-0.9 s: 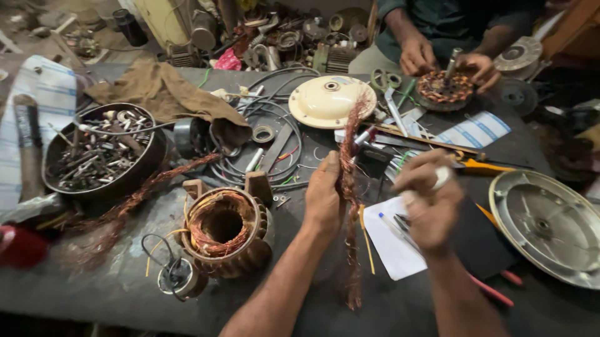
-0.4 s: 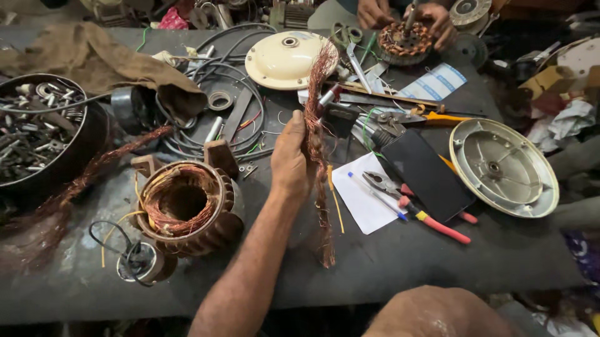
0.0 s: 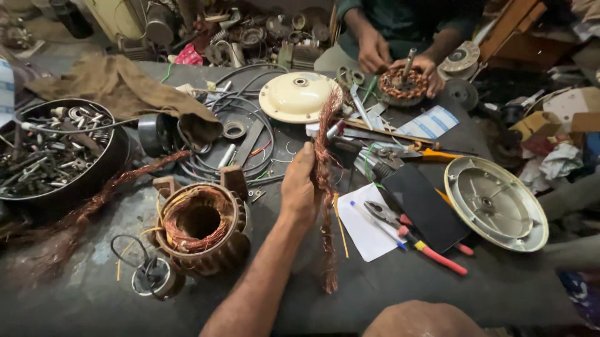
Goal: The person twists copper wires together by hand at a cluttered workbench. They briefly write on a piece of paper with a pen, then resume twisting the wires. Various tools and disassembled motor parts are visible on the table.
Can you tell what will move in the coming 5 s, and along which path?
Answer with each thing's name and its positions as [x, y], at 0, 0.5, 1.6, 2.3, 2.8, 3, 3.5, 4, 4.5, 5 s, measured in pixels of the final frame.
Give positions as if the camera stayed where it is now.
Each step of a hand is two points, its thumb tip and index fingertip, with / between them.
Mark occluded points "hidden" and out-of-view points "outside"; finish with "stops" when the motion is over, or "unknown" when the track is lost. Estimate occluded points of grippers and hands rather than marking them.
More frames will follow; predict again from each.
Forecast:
twisted copper wire bundle with yellow sleeve: [325, 185] [322, 184] [326, 169] [330, 175] [330, 175] [332, 176] stops
left hand: [306, 145]/[320, 157] [302, 148]/[319, 161] [312, 136]/[329, 149] [312, 138]/[330, 151] [313, 137]/[330, 152] [315, 138]/[332, 152] stops
right hand: [333, 219]/[333, 206] [361, 156]/[361, 148] [357, 160]/[349, 158] [353, 161]/[349, 160] [354, 161]/[348, 157] [351, 161]/[344, 161] [353, 154]/[344, 153] [353, 156]/[353, 143] [349, 162]/[353, 145] [349, 162]/[355, 145]

